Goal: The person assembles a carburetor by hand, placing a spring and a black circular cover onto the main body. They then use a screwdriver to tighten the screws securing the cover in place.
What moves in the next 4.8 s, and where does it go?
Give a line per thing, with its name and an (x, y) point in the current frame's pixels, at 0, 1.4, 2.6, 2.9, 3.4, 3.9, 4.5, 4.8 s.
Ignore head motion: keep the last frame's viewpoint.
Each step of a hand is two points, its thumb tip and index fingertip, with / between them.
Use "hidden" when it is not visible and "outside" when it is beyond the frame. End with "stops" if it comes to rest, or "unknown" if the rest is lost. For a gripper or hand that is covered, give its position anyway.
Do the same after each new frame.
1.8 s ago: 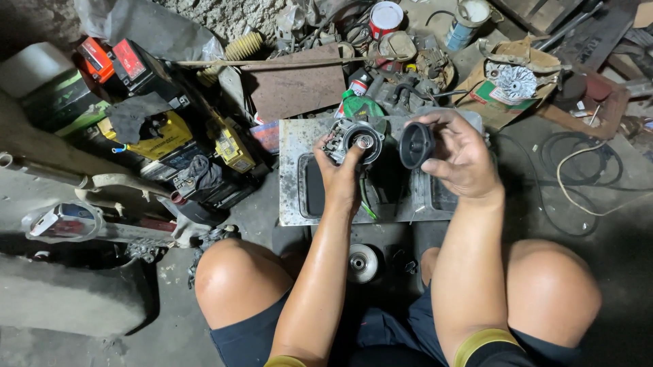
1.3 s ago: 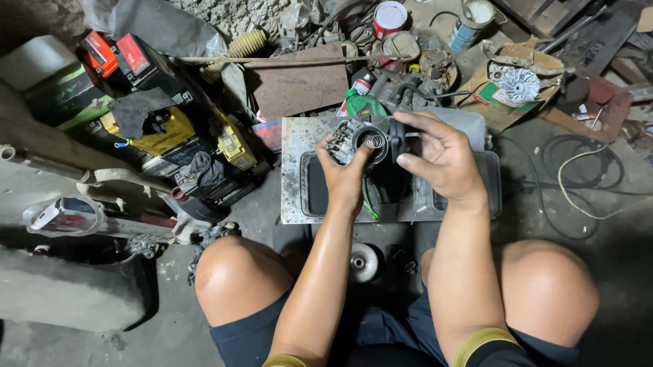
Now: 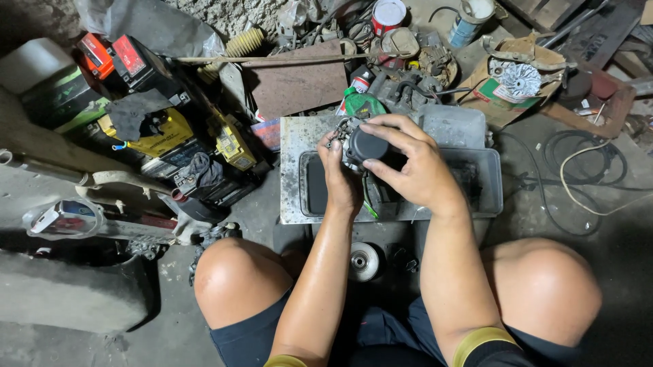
black circular cover: (368, 144) (367, 150) (372, 151) (374, 151) (375, 154) stops
left hand: (333, 141)/(334, 133) (356, 151)/(335, 132) (366, 158)/(332, 130) (369, 158)/(334, 129) (371, 161)/(335, 129) stops
right hand: (365, 162)/(360, 126) (358, 173)/(367, 129) (364, 175)/(372, 131) (364, 176)/(372, 132) (366, 179)/(372, 136) stops

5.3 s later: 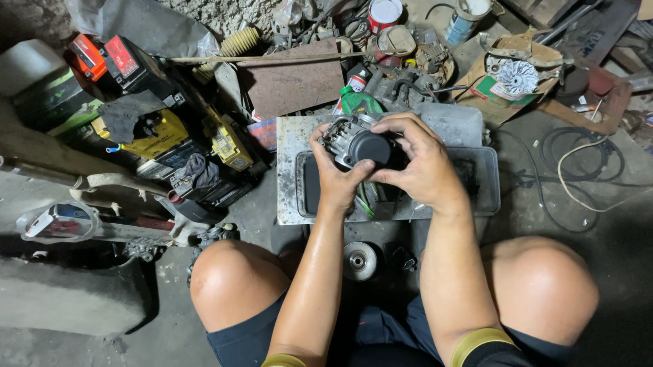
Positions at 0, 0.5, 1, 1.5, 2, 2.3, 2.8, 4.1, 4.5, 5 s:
metal carburetor body: (347, 137) (345, 136) (347, 135) (346, 136) (348, 136) (349, 137) (375, 165) (354, 135) (358, 132) (359, 130)
left hand: (369, 161)/(326, 127) (370, 165)/(325, 125) (373, 170)/(327, 127) (369, 167)/(327, 125) (366, 159)/(331, 127) (365, 152)/(339, 129) (363, 133)/(359, 143) (369, 165)/(331, 115) (330, 189)/(339, 107) (328, 171)/(340, 115)
right hand: (364, 177)/(373, 129) (361, 178)/(370, 132) (363, 176)/(375, 131) (363, 178)/(373, 132) (362, 175)/(374, 129) (362, 172)/(372, 126) (393, 132)/(377, 123) (377, 156)/(367, 104) (381, 159)/(375, 109) (383, 144)/(380, 101)

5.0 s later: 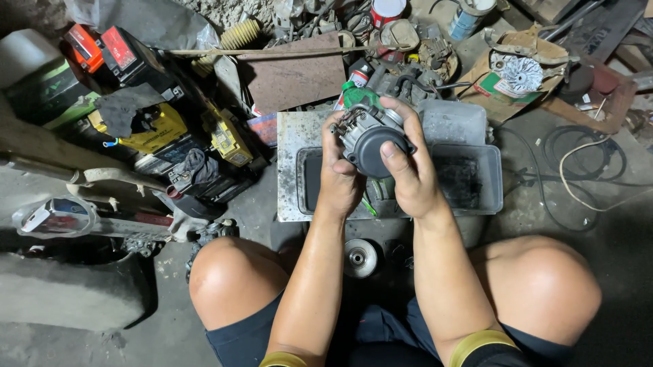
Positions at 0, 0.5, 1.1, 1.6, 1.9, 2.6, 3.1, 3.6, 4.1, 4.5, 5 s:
metal carburetor body: (364, 127) (364, 127) (360, 136) (359, 136) (361, 131) (344, 130) (340, 129) (340, 128) (349, 131) (352, 127) (348, 126)
black circular cover: (381, 152) (378, 153) (363, 169) (355, 172) (360, 161) (357, 162) (354, 160) (354, 160) (370, 155) (373, 150) (365, 148)
left hand: (332, 169)/(344, 112) (335, 170)/(349, 109) (355, 184)/(337, 106) (341, 176)/(336, 105) (347, 164)/(340, 103) (350, 167)/(323, 103) (342, 165)/(314, 105) (346, 165)/(317, 104) (363, 159)/(324, 102) (360, 153)/(327, 103) (355, 149)/(330, 104)
right hand: (389, 143)/(386, 98) (384, 150)/(387, 100) (356, 181)/(369, 109) (372, 177)/(368, 111) (375, 182)/(380, 102) (354, 198)/(358, 123) (355, 194)/(357, 128) (357, 194)/(363, 128) (377, 165)/(365, 106) (378, 153)/(369, 102) (369, 153)/(366, 111)

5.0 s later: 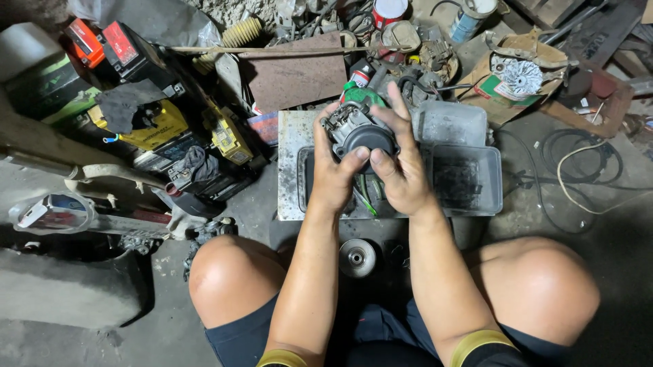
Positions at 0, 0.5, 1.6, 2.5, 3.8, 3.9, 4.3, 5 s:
metal carburetor body: (353, 124) (356, 126) (332, 122) (334, 123) (334, 126) (336, 126) (343, 127) (336, 127)
black circular cover: (369, 147) (372, 154) (339, 139) (338, 140) (340, 142) (342, 144) stops
left hand: (360, 148)/(334, 102) (365, 158)/(336, 102) (331, 139)/(313, 117) (330, 137)/(317, 120) (334, 137)/(319, 121) (335, 138)/(320, 122) (339, 148)/(324, 117) (342, 144)/(313, 113)
right hand: (374, 151)/(372, 110) (381, 159)/(365, 135) (399, 141)/(404, 129) (401, 134)/(409, 135) (380, 160)/(373, 155) (372, 160)/(372, 156) (367, 159)/(376, 156) (370, 137)/(371, 129)

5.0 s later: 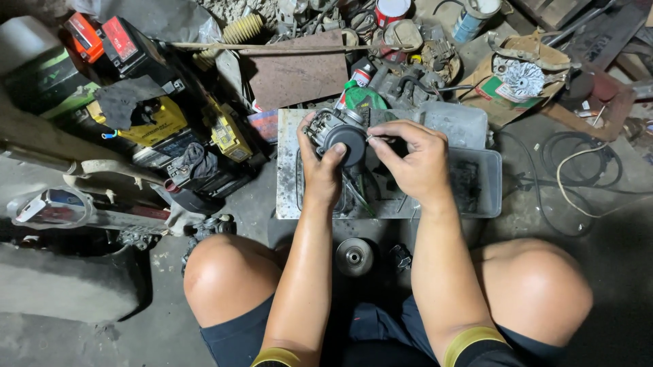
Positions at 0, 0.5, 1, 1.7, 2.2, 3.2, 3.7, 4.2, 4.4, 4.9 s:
black and red screwdriver: (419, 170) (419, 170) (419, 170) (419, 170) (419, 170) (419, 170) (419, 155) (417, 151) (413, 150) (455, 91)
left hand: (341, 145)/(312, 113) (342, 140)/(310, 115) (346, 143)/(320, 116) (344, 143)/(323, 115) (342, 143)/(323, 115) (335, 139)/(316, 116) (340, 142)/(322, 116) stops
right hand: (368, 138)/(370, 130) (369, 138)/(367, 141) (371, 143)/(373, 138) (371, 144)/(369, 142) (372, 144)/(372, 143) (419, 142)/(427, 134) (411, 163)/(418, 157) (404, 169)/(421, 154) (399, 173)/(418, 157) (424, 113)/(460, 85)

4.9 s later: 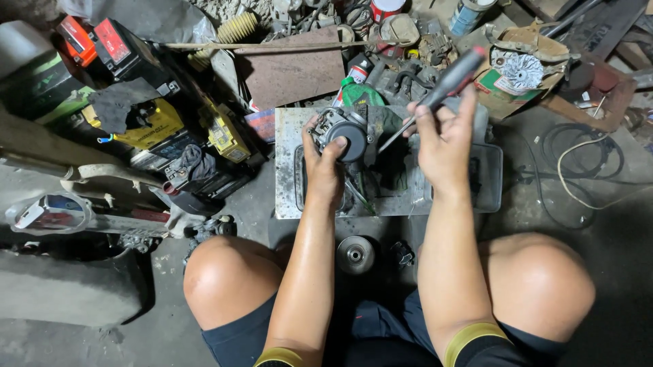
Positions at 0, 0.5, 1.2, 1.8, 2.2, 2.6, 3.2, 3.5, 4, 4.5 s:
metal carburetor body: (337, 125) (339, 128) (342, 131) (346, 132) (347, 132) (351, 135) stops
black circular cover: (347, 142) (352, 144) (357, 148) (360, 148) (362, 150) (366, 152) stops
small metal screw: (370, 139) (375, 143) (380, 148) (382, 149) (385, 150) (389, 154) stops
black and red screwdriver: (437, 95) (454, 106) (436, 123) (435, 139) (437, 154) (443, 163) (451, 170) (459, 174) stops
left hand: (340, 140)/(318, 118) (349, 140)/(324, 119) (353, 145)/(323, 118) (354, 147)/(334, 123) (357, 149)/(337, 124) (362, 150)/(342, 123) (367, 152)/(347, 124) (371, 155)/(351, 125) (371, 153)/(352, 125) (366, 152)/(349, 125)
right hand: (422, 109)/(457, 80) (422, 123)/(494, 85) (404, 137)/(489, 99) (416, 164)/(471, 132) (406, 172)/(481, 150) (465, 173)/(485, 162) (487, 185)/(453, 164) (450, 188)/(481, 166) (465, 188)/(487, 162) (459, 198)/(485, 162)

